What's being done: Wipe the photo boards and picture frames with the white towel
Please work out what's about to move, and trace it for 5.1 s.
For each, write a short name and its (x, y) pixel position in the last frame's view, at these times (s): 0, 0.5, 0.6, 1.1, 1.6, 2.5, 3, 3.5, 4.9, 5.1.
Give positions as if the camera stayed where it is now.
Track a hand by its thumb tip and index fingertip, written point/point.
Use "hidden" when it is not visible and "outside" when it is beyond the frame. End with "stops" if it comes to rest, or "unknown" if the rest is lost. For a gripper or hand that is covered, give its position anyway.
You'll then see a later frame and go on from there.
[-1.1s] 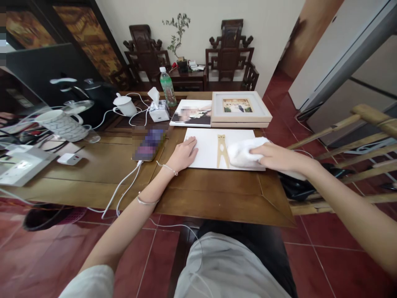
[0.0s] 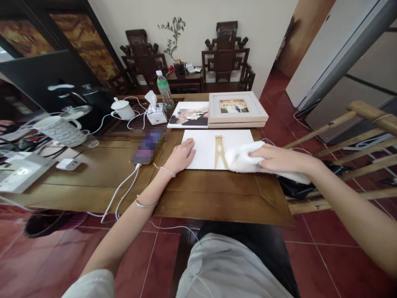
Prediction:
white fluffy towel: (250, 158) (222, 142) (223, 151) (232, 143) (227, 157) (239, 147) (270, 160) (268, 177) (243, 160) (243, 160)
black bridal photo board with white back: (221, 149) (221, 150) (221, 150) (220, 149) (220, 149) (208, 143) (246, 110) (221, 164) (180, 160) (179, 162)
left hand: (194, 150)/(197, 144) (194, 150)/(196, 142) (194, 151)/(196, 142) (194, 151)/(197, 143) (186, 142)/(188, 137) (166, 112)/(164, 107) (187, 156)/(182, 145) (208, 193)/(212, 195) (168, 187)/(164, 186) (167, 188)/(161, 188)
right hand: (262, 165)/(251, 166) (215, 159)/(202, 156) (217, 172)/(203, 169) (230, 155)/(217, 155) (224, 175)/(211, 176) (231, 171)/(231, 173) (248, 130)/(256, 130) (241, 143)/(233, 153) (199, 129)/(199, 122) (196, 131)/(197, 122)

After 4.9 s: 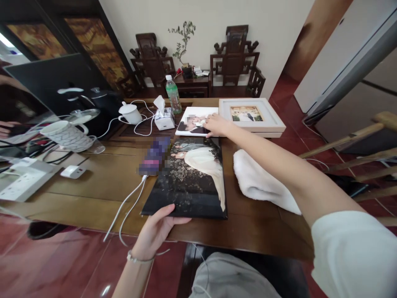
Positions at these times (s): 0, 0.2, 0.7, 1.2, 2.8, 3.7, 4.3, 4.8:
black bridal photo board with white back: (190, 175) (189, 176) (189, 173) (186, 163) (191, 128) (192, 134) (198, 136) (198, 136)
white couple portrait photo board: (197, 121) (197, 121) (196, 118) (193, 113) (196, 113) (197, 119) stops
left hand: (177, 206)/(173, 205) (176, 207)/(169, 208) (175, 204)/(173, 203) (172, 188)/(169, 187) (197, 128)/(193, 126) (197, 133)/(195, 131) (187, 121)/(180, 123) (187, 123)/(181, 127)
right hand: (208, 137)/(208, 129) (205, 138)/(206, 129) (206, 131)/(206, 128) (209, 119)/(205, 118) (208, 120)/(203, 118) (206, 134)/(202, 130) (274, 116)/(282, 112) (269, 124)/(270, 124)

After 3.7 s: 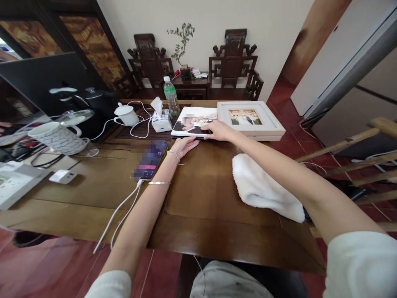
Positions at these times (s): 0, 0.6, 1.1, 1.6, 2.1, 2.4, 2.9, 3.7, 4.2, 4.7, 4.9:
white fluffy towel: (264, 187) (264, 187) (264, 187) (264, 187) (264, 187) (264, 187) (264, 187) (264, 187) (260, 181) (275, 167) (323, 179)
pale wooden frame with golden wedding photo: (247, 117) (246, 118) (245, 118) (244, 118) (244, 119) (243, 119) (243, 118) (255, 100) (221, 119) (206, 171) (215, 181)
left hand: (195, 136)/(193, 134) (184, 124)/(177, 125) (185, 125)/(179, 129) (185, 119)/(182, 125) (183, 119)/(181, 124) (182, 119)/(180, 125) (191, 113)/(188, 112) (226, 102)/(222, 108) (171, 133)/(181, 129) (162, 183)/(170, 173) (176, 191)/(178, 184)
right hand: (204, 137)/(200, 133) (272, 119)/(280, 115) (268, 128)/(269, 127) (267, 127)/(267, 127) (267, 129)/(266, 128) (270, 128)/(270, 130) (270, 127)/(271, 128) (291, 116)/(290, 119) (273, 213)/(265, 208) (286, 184)/(283, 188) (351, 178)/(345, 188)

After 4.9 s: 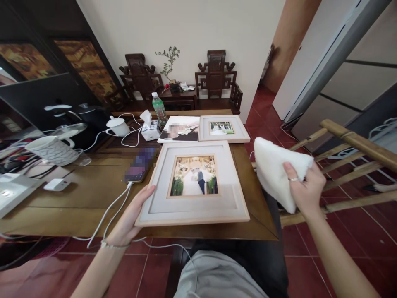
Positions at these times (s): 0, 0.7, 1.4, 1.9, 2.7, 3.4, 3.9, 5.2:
white fluffy towel: (279, 171) (300, 149) (238, 167) (238, 165) (212, 143) (253, 182) (239, 153) (236, 178)
pale wooden frame with golden wedding photo: (194, 178) (209, 170) (209, 169) stops
left hand: (159, 186)/(163, 183) (184, 176)/(180, 181) (183, 169)/(183, 175) (183, 171)/(187, 156) (183, 171)/(194, 164) (185, 169)/(193, 160) stops
right hand: (284, 165)/(284, 173) (283, 150)/(301, 155) (243, 180)/(228, 181) (245, 181)/(229, 180) (206, 154)/(198, 152) (260, 201)/(236, 197) (238, 167)/(224, 161) (232, 193)/(215, 192)

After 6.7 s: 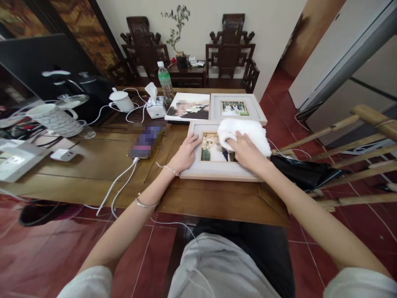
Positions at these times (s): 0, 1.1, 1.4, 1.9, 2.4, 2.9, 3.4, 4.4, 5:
white fluffy towel: (243, 137) (234, 128) (232, 136) (223, 159) (215, 132) (252, 159) (223, 161) (257, 131) (265, 160)
left hand: (191, 152)/(204, 140) (192, 151)/(202, 140) (192, 150)/(201, 139) (194, 146)/(202, 138) (195, 139)/(195, 126) (196, 145)/(200, 139) (195, 146)/(202, 139) stops
right hand: (240, 149)/(225, 141) (232, 142)/(216, 137) (229, 147)/(213, 145) (221, 174)/(203, 173) (201, 146)/(196, 143) (239, 174)/(229, 174) (203, 176)/(201, 173) (255, 145)/(242, 144) (267, 177)/(244, 172)

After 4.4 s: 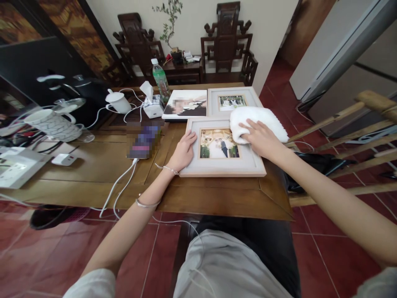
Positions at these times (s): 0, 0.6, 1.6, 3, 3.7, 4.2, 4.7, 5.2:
white fluffy towel: (257, 125) (266, 154) (260, 142) (266, 128) (264, 127) (272, 146) (249, 159) (242, 158)
right hand: (255, 139)/(242, 138) (269, 171)/(245, 167) (256, 154)/(243, 154) (256, 140)/(250, 143) (257, 138)/(247, 139) (269, 162)/(254, 161) (233, 173)/(227, 174) (225, 172)/(221, 170)

